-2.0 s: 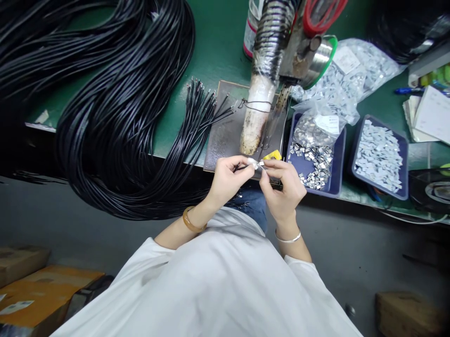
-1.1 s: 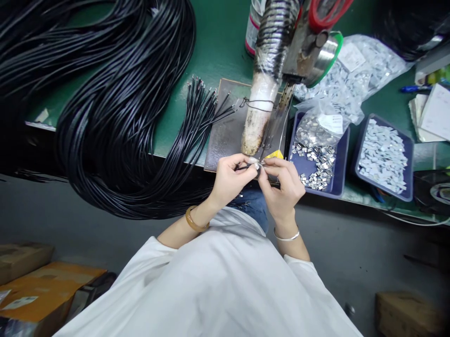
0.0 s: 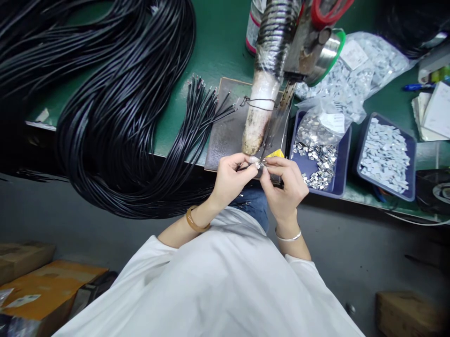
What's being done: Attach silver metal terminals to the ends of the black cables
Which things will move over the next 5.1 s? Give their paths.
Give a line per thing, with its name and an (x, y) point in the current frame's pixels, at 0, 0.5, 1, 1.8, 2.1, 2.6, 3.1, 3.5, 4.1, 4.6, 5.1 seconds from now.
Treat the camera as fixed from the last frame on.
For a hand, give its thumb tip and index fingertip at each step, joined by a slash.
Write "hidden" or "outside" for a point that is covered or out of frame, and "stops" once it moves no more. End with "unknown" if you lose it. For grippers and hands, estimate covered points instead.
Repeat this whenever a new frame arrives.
yellow clip: (276, 154) (276, 154) (276, 154) (276, 154) (276, 154) (276, 160) (266, 167) (267, 168) (273, 155) stops
black cable: (243, 168) (242, 169) (243, 168) (243, 168) (243, 169) (250, 212) (230, 227) (201, 205) (242, 172) stops
silver metal terminal: (263, 163) (262, 165) (263, 163) (263, 163) (263, 164) (267, 213) (239, 227) (212, 206) (263, 164) stops
left hand: (259, 166)/(259, 169) (257, 168)/(256, 172) (258, 166)/(256, 172) (259, 167)/(253, 172) (260, 168)/(256, 171) (262, 216)/(260, 218) (229, 231)/(231, 233) (200, 206)/(213, 203) (255, 171)/(258, 171) stops
right hand: (265, 170)/(263, 172) (265, 173)/(264, 177) (265, 170)/(262, 171) (266, 173)/(265, 175) (265, 173)/(265, 175) (286, 167)/(291, 168) (263, 176)/(276, 186) (266, 172)/(277, 180) (266, 176)/(266, 178) stops

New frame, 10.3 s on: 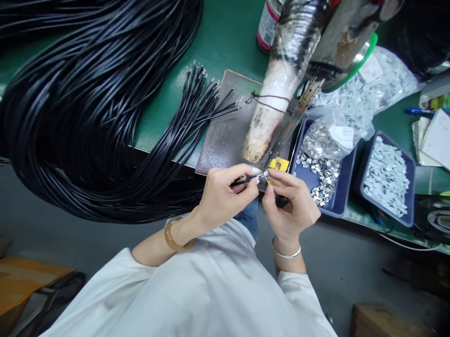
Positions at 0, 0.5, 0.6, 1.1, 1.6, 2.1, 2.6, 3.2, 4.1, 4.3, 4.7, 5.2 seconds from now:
black cable: (243, 181) (246, 186) (246, 188) (237, 182) (241, 177) (239, 180) (242, 191) (242, 192) (240, 181) (241, 178) (239, 181) (360, 193)
silver metal terminal: (266, 174) (268, 181) (267, 182) (266, 179) (264, 173) (264, 175) (264, 190) (264, 182) (266, 175) (267, 174) (265, 176) hidden
left hand: (253, 180)/(260, 178) (256, 187)/(262, 186) (257, 189)/(258, 190) (258, 182)/(258, 188) (258, 176)/(259, 180) (257, 177)/(258, 182) (263, 195)/(261, 203) (252, 191)/(266, 184) (259, 180)/(262, 182) (259, 177)/(262, 177) (258, 179)/(260, 180) (225, 182)/(231, 193)
right hand: (266, 187)/(269, 192) (270, 183)/(273, 184) (272, 183)/(274, 185) (265, 189)/(267, 192) (264, 184)/(267, 187) (262, 188)/(265, 192) (269, 190)/(272, 192) (260, 192)/(264, 192) (267, 187)/(269, 188) (265, 182)/(268, 183) (263, 186)/(266, 189) (360, 202)/(376, 197)

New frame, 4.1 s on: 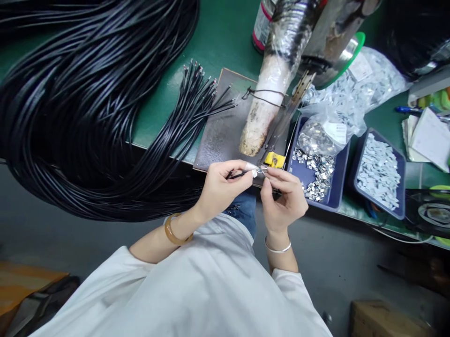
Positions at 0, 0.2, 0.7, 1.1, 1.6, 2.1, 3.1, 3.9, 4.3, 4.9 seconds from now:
black cable: (238, 175) (238, 172) (236, 175) (353, 184) hidden hidden hidden hidden hidden hidden
black cable: hidden hidden hidden hidden (279, 222) (247, 180) (253, 182) (242, 177) (240, 173) (237, 170)
silver metal terminal: hidden hidden hidden hidden hidden (263, 178) (257, 180) (263, 176) (260, 169) (260, 168)
left hand: (256, 173)/(259, 176) (256, 171)/(259, 171) (254, 173)/(257, 174) (222, 176)/(228, 188) (281, 224)/(275, 231) (265, 185)/(257, 186) (251, 187)/(255, 191) (257, 181)/(258, 181) (255, 175)/(258, 176) (253, 171)/(256, 175)
right hand: (264, 181)/(266, 181) (262, 176)/(265, 176) (260, 180)/(263, 182) (352, 192)/(367, 187) (312, 166)/(314, 171) (265, 181)/(262, 182) (262, 186)/(258, 185) (267, 183)/(269, 183) (262, 180)/(262, 182) (260, 178)/(263, 180)

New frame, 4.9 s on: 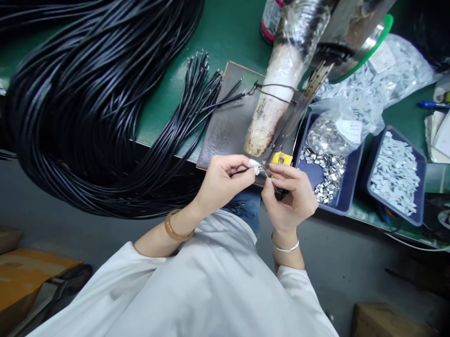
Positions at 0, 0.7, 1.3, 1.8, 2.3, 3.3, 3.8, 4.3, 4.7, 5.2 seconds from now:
black cable: (241, 170) (241, 171) (241, 172) (242, 173) (241, 173) (243, 172) (242, 172) (242, 174) (244, 172) (244, 179)

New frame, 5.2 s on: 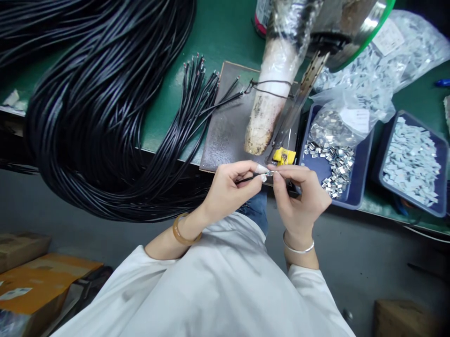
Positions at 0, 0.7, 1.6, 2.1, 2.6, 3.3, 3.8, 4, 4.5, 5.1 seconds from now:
black cable: hidden hidden hidden hidden hidden (108, 113) (257, 189) (248, 190) (247, 190) (262, 187)
silver metal terminal: hidden hidden hidden hidden hidden (328, 163) (288, 184) (278, 178) (271, 181) (268, 180)
left hand: (265, 178)/(268, 179) (259, 182)/(268, 176) (262, 171)/(263, 174) (260, 172)/(263, 176) (252, 206)/(256, 203) (129, 177)/(125, 173) (278, 194)/(276, 192) (271, 189)/(270, 186) (268, 189)/(269, 190) (262, 189)/(266, 190)
right hand: (274, 176)/(275, 177) (277, 182)/(278, 182) (268, 177)/(270, 179) (266, 180)/(269, 183) (376, 199)/(395, 187) (327, 163)/(335, 168) (295, 186)/(302, 194) (282, 182)/(281, 184) (273, 186)/(271, 185) (272, 187)/(269, 185)

